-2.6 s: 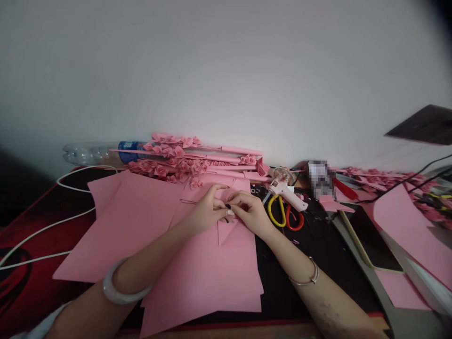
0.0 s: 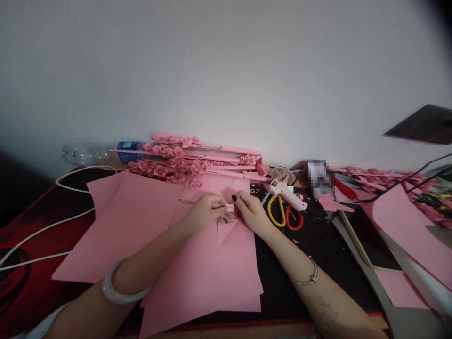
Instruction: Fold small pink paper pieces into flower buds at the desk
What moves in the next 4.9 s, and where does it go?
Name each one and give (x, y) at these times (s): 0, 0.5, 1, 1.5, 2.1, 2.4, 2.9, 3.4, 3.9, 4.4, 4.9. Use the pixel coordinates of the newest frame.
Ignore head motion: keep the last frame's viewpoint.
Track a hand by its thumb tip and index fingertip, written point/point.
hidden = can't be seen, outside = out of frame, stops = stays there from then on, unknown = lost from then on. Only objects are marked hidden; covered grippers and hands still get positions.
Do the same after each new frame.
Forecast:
left hand: (236, 208)/(230, 210) (233, 201)/(229, 205) (232, 200)/(228, 203) (233, 201)/(230, 204) (234, 207)/(231, 209) (233, 205)/(232, 204) (230, 202)/(232, 206) (231, 210)/(231, 210) (228, 211)/(231, 212) (229, 210)/(230, 200) (228, 207)/(231, 199)
right hand: (235, 197)/(234, 208) (237, 199)/(225, 199) (233, 204)/(222, 196) (237, 199)/(224, 199) (235, 202)/(239, 212) (237, 200)/(239, 209) (242, 195)/(248, 207) (237, 204)/(239, 214) stops

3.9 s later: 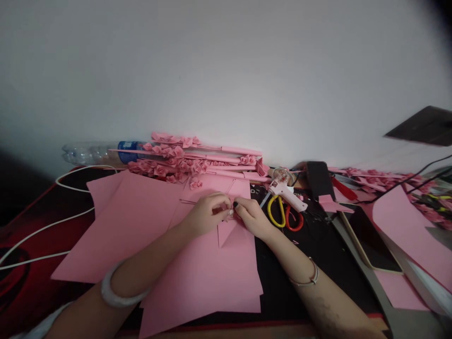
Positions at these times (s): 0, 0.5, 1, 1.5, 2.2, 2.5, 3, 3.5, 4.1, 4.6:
left hand: (228, 212)/(231, 213) (229, 211)/(231, 200) stops

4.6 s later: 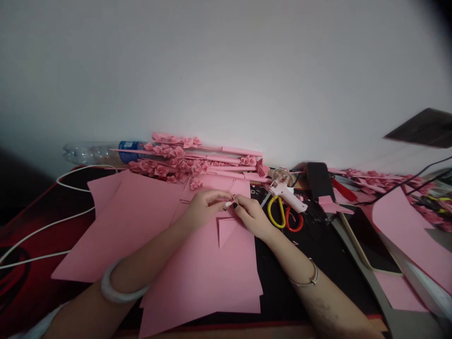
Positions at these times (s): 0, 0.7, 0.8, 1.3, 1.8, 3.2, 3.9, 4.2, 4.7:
left hand: (229, 204)/(232, 199) (226, 199)/(229, 197) (225, 199)/(228, 197) (226, 201)/(228, 199) (227, 200)/(227, 196) (229, 201)/(227, 199) (229, 210)/(228, 206) stops
right hand: (236, 205)/(236, 213) (236, 204)/(227, 206) (236, 203)/(228, 206) (235, 202)/(229, 196) (236, 201)/(234, 205) (235, 201)/(238, 206) (235, 205)/(234, 213) stops

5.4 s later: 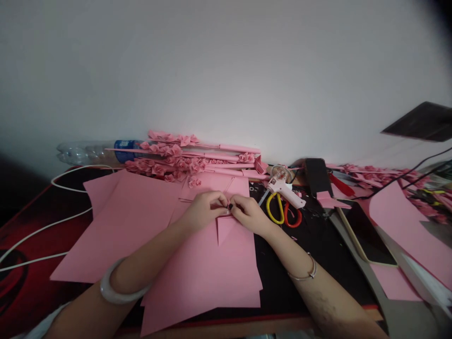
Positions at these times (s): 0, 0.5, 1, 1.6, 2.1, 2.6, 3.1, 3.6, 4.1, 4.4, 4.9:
left hand: (228, 211)/(227, 207) (228, 206)/(229, 207) (226, 206)/(228, 209) (225, 203)/(223, 211) (226, 204)/(222, 210) stops

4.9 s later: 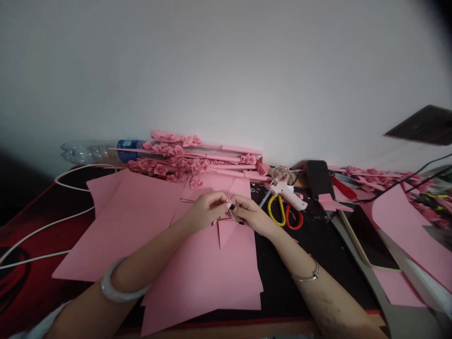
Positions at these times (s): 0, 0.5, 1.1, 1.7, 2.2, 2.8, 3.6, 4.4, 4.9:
right hand: (230, 206)/(234, 212) (230, 208)/(233, 215) (230, 207)/(230, 213) (229, 204)/(231, 208) (234, 203)/(226, 195) (236, 203)/(234, 208) (237, 199)/(237, 209) (237, 200)/(231, 198) (236, 203)/(232, 196)

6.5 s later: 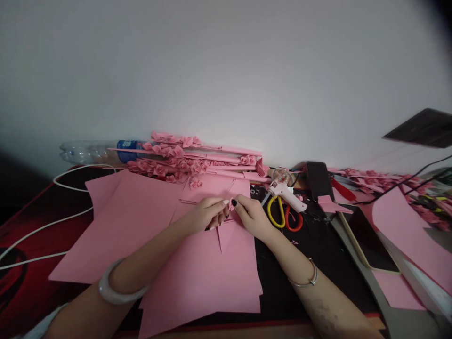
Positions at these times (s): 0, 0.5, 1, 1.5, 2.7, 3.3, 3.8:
left hand: (229, 201)/(226, 214) (231, 201)/(226, 211) (231, 202)/(224, 211) (228, 201)/(225, 208) (225, 204)/(231, 205) (231, 203)/(230, 196) (229, 206)/(229, 203)

